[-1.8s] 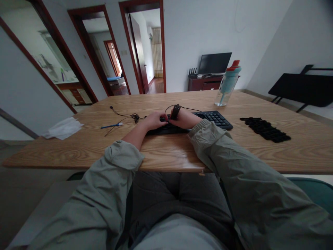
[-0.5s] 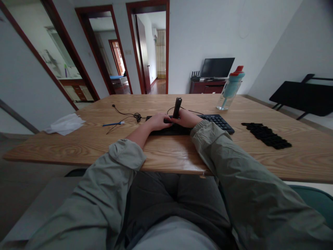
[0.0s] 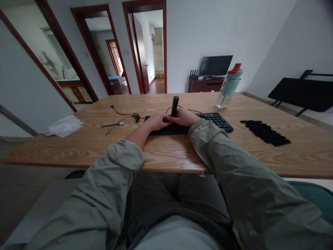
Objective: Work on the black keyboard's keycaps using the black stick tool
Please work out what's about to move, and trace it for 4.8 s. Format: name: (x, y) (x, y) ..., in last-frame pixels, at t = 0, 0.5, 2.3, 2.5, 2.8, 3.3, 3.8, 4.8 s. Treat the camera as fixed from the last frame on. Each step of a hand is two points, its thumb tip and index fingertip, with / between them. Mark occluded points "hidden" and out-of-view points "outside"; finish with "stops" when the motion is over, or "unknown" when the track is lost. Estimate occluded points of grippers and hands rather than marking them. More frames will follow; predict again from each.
black stick tool: (174, 107) (173, 104) hidden (188, 99) (186, 105) (183, 110) (179, 111) (176, 109)
left hand: (170, 124)/(170, 123) (169, 124)/(169, 123) (158, 116)/(158, 116) (158, 117)/(158, 117) (160, 118)/(159, 116) (171, 123)/(172, 123) stops
right hand: (166, 118)/(169, 118) (165, 104)/(167, 112) unknown

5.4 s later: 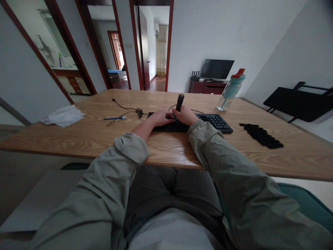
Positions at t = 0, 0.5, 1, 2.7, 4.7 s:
black stick tool: (180, 103) (179, 105) (178, 103) (196, 108) (315, 129)
left hand: (173, 122)/(173, 121) (172, 122)/(174, 120) (172, 121)/(172, 121) (160, 111)/(159, 114) (160, 112)/(160, 114)
right hand: (173, 110)/(175, 116) (172, 111)/(172, 114) (172, 105)/(170, 109) (188, 105)/(184, 106) (291, 123)/(285, 126)

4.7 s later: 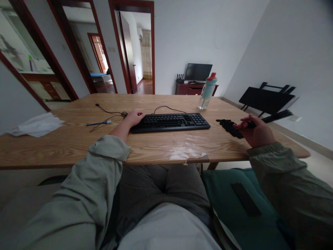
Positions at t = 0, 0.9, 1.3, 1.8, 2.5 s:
black stick tool: (264, 120) (257, 122) (253, 122) (224, 137) (231, 134)
black keycap: hidden (226, 130) (217, 135) hidden hidden
right hand: (249, 116)/(245, 120) (242, 118)/(232, 123) (235, 121)/(231, 123) (218, 139)/(217, 135) (227, 137)/(227, 137)

